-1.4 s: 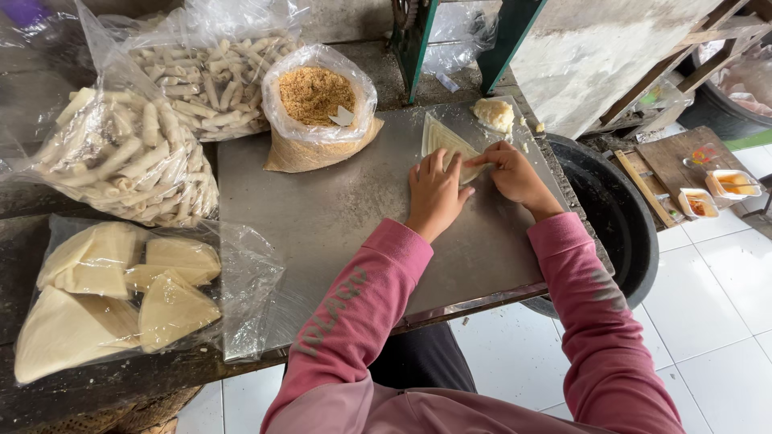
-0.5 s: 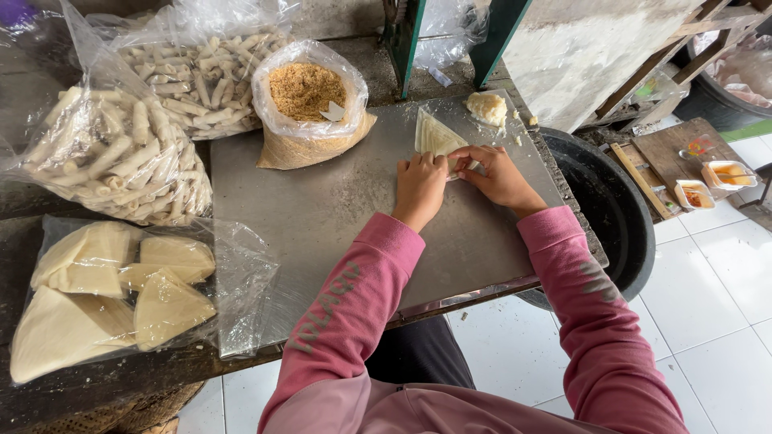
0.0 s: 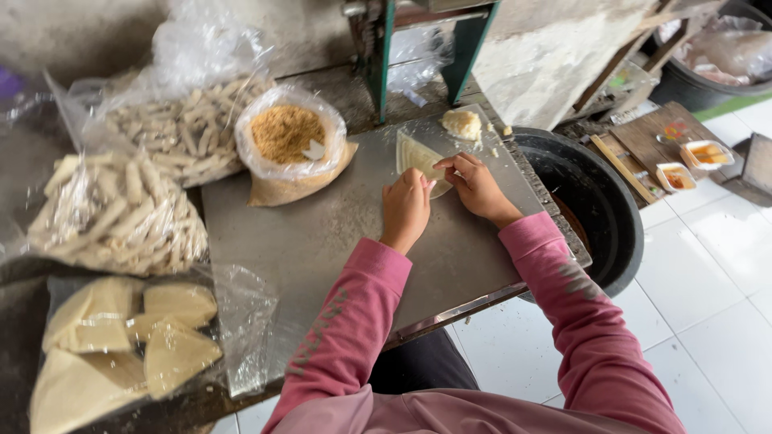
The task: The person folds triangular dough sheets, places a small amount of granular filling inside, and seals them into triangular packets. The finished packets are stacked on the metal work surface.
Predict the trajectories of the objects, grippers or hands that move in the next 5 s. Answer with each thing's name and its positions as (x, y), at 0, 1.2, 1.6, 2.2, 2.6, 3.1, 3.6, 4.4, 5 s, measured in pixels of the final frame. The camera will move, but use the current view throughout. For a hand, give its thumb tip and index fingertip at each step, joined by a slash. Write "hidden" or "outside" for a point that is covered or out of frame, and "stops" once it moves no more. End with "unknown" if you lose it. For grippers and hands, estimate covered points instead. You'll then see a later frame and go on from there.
triangular dough sheet (first): (427, 166) (362, 283) (360, 284) (358, 285) (356, 284) stops
left hand: (433, 181)/(423, 182) (345, 288)/(340, 284) (343, 297)/(337, 290) (344, 300)/(338, 286) (343, 299)/(337, 286) (341, 300)/(336, 288) (341, 300)/(334, 290) (338, 299)/(333, 288) (334, 301)/(329, 288)
right hand: (449, 174)/(438, 166) (395, 273)/(369, 274) (394, 300)/(362, 292) (410, 295)/(369, 279) (395, 292)/(355, 277) (410, 269)/(383, 252) (317, 168)/(324, 150) (305, 139)/(304, 133) (318, 137)/(320, 135)

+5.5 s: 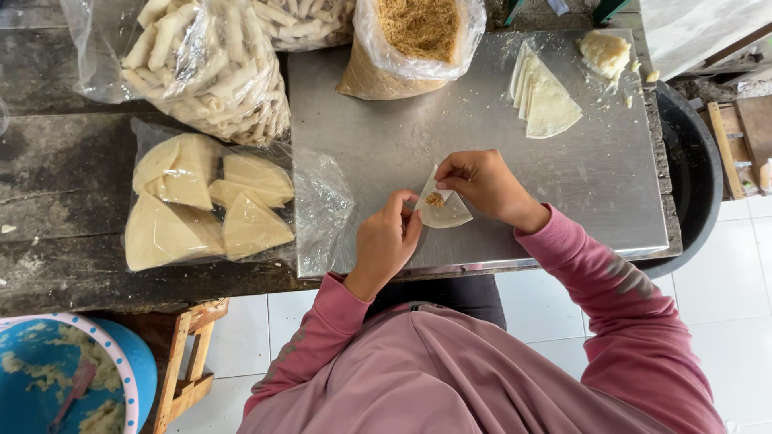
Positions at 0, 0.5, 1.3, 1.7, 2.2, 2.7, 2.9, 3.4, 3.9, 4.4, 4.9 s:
small white plastic scoop: (438, 195) (438, 207) (462, 87) (413, 22) stops
left hand: (420, 211)/(414, 198) (420, 212)/(414, 199) (425, 216)/(421, 202) (422, 216)/(422, 207) (425, 215)/(423, 205) (429, 217)/(426, 206) (432, 216)/(426, 212) (424, 227)/(427, 212) (432, 211)/(421, 208) (435, 219)/(423, 209) (434, 207)/(423, 205)
right hand: (441, 184)/(440, 179) (454, 206)/(440, 195) (488, 75)/(492, 75) (470, 130)/(477, 111) (464, 222)/(469, 215) (461, 217)/(468, 214) (454, 217)/(463, 212) (440, 220)/(437, 207) (438, 209)/(439, 204) (440, 211)/(447, 204) (438, 208)/(448, 200)

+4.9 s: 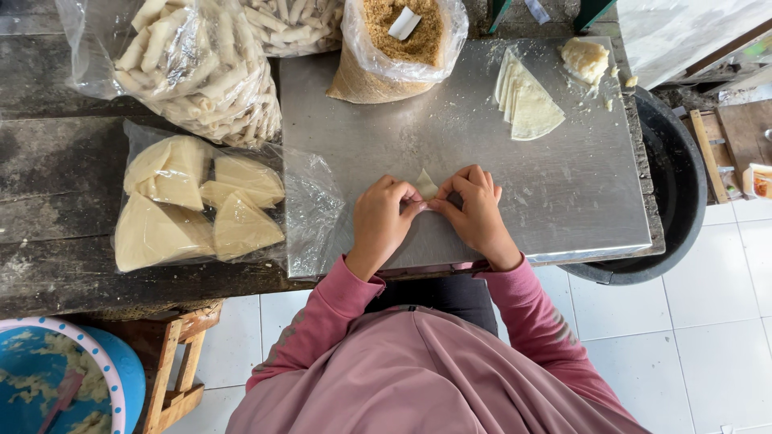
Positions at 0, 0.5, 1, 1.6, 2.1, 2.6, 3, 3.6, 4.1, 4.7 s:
triangular dough sheet (first): (426, 193) (425, 192) (427, 195) (426, 197) (422, 177) (391, 137) hidden hidden hidden hidden
triangular dough sheet (second): hidden hidden hidden hidden hidden hidden hidden hidden (527, 106) (460, 140)
left hand: (427, 204)/(415, 202) (423, 198)/(413, 194) (426, 203)/(418, 201) (423, 203)/(418, 199) (410, 158)/(408, 140) (388, 150)/(370, 149) outside (451, 164)/(423, 123) (558, 289)/(568, 272) (422, 161)/(408, 136)
right hand: (431, 205)/(440, 198) (433, 198)/(442, 191) (435, 199)/(439, 193) (437, 200)/(439, 196) (428, 161)/(440, 152) (494, 135)/(498, 135) (540, 126)/(551, 113) (521, 137)/(522, 133) (548, 94)/(552, 93) (444, 107)/(444, 103)

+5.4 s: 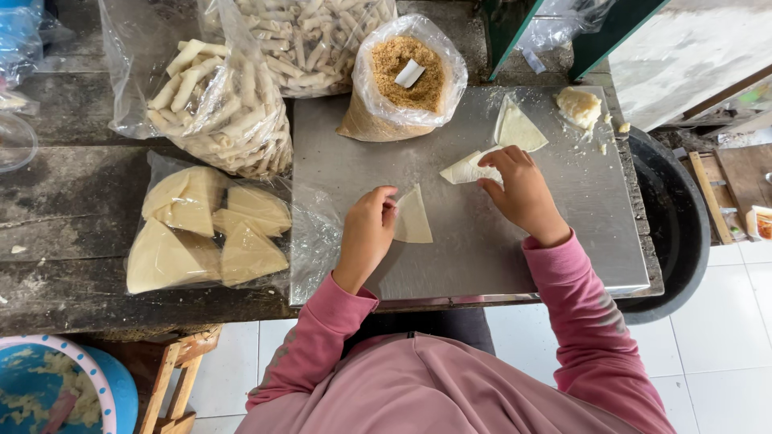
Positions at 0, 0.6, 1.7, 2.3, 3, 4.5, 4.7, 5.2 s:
small white plastic scoop: (410, 74) (406, 72) (401, 72) (419, 196) (408, 222) (412, 68) stops
left hand: (395, 207)/(394, 191) (381, 219)/(377, 207) (388, 223)/(382, 221) (385, 227)/(381, 220) (384, 225)/(381, 219) (407, 249)/(403, 234) (404, 244)/(402, 236) (400, 224)/(398, 223)
right hand: (478, 180)/(481, 162) (410, 66)/(403, 57) (399, 62)/(400, 59) (424, 187)/(422, 184) (424, 226)/(409, 217) (430, 229)/(439, 226) (418, 234)/(425, 220) (411, 227)/(411, 218)

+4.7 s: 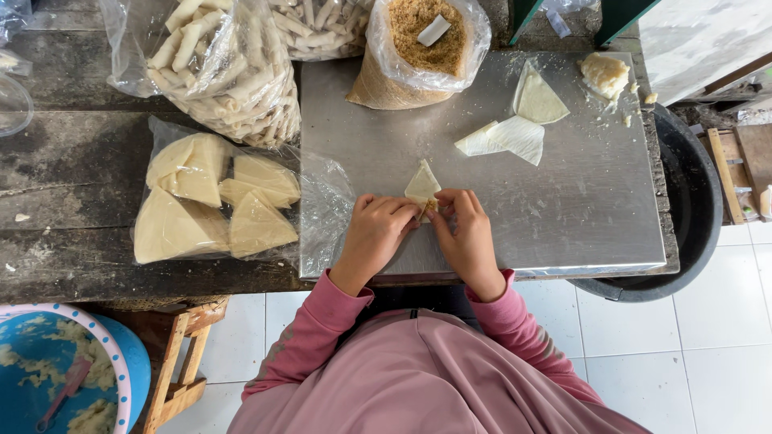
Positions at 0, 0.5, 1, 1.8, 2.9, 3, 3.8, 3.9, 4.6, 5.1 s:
triangular dough sheet (second): (423, 192) (422, 185) (421, 191) (419, 192) (408, 161) (407, 159) (156, 18) stops
triangular dough sheet (third): (481, 141) (481, 141) (481, 141) (481, 141) (481, 141) (481, 141) (481, 141) (491, 140) (462, 155) (453, 155)
triangular dough sheet (fourth): (522, 137) (522, 137) (522, 137) (522, 137) (522, 137) (522, 137) (519, 137) (520, 135) (527, 117) (527, 117)
left hand: (417, 222)/(415, 213) (414, 200)/(411, 199) (411, 195)/(411, 193) (419, 202)/(414, 199) (403, 137)/(395, 132) (406, 158)/(397, 150) (432, 139)/(432, 120) (458, 159)/(469, 144) (462, 129)/(460, 130) (445, 141)/(439, 115)
right hand: (433, 212)/(440, 198) (425, 204)/(426, 195) (425, 198)/(431, 190) (428, 203)/(431, 193) (411, 126)/(424, 122) (427, 128)/(436, 124) (519, 158)/(528, 136) (512, 156)/(515, 140) (494, 139)/(484, 117) (469, 148)/(467, 126)

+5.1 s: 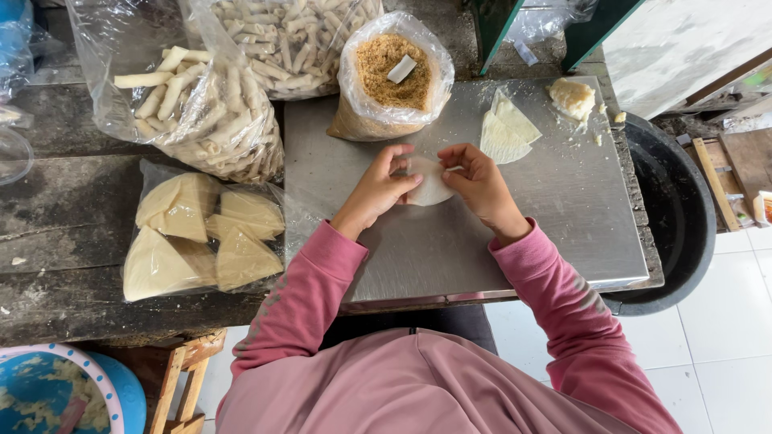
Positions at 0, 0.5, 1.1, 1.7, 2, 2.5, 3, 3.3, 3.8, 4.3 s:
triangular dough sheet (third): (428, 182) (426, 203) (423, 199) (423, 201) (420, 207) (420, 206) (418, 203) (415, 204) (407, 201) (413, 204)
small white plastic scoop: (402, 69) (402, 69) (394, 69) (395, 76) (388, 57) (380, 73) (418, 98) (422, 198) (410, 210) (436, 147)
left hand: (419, 169)/(413, 146) (405, 198)/(399, 168) (409, 206)/(401, 202) (405, 208)/(401, 195) (396, 213)/(409, 191) (402, 219)/(415, 190) (406, 215)/(399, 201) (399, 220)/(392, 193) (398, 222)/(391, 191) (400, 214)/(395, 195)
right hand: (443, 175)/(440, 154) (439, 201)/(443, 176) (401, 63)/(405, 55) (408, 69)/(401, 61) (393, 50)/(387, 45) (382, 62)/(388, 57) (428, 89)/(431, 84) (430, 188)/(430, 181) (419, 205)/(416, 198) (456, 136)/(453, 140)

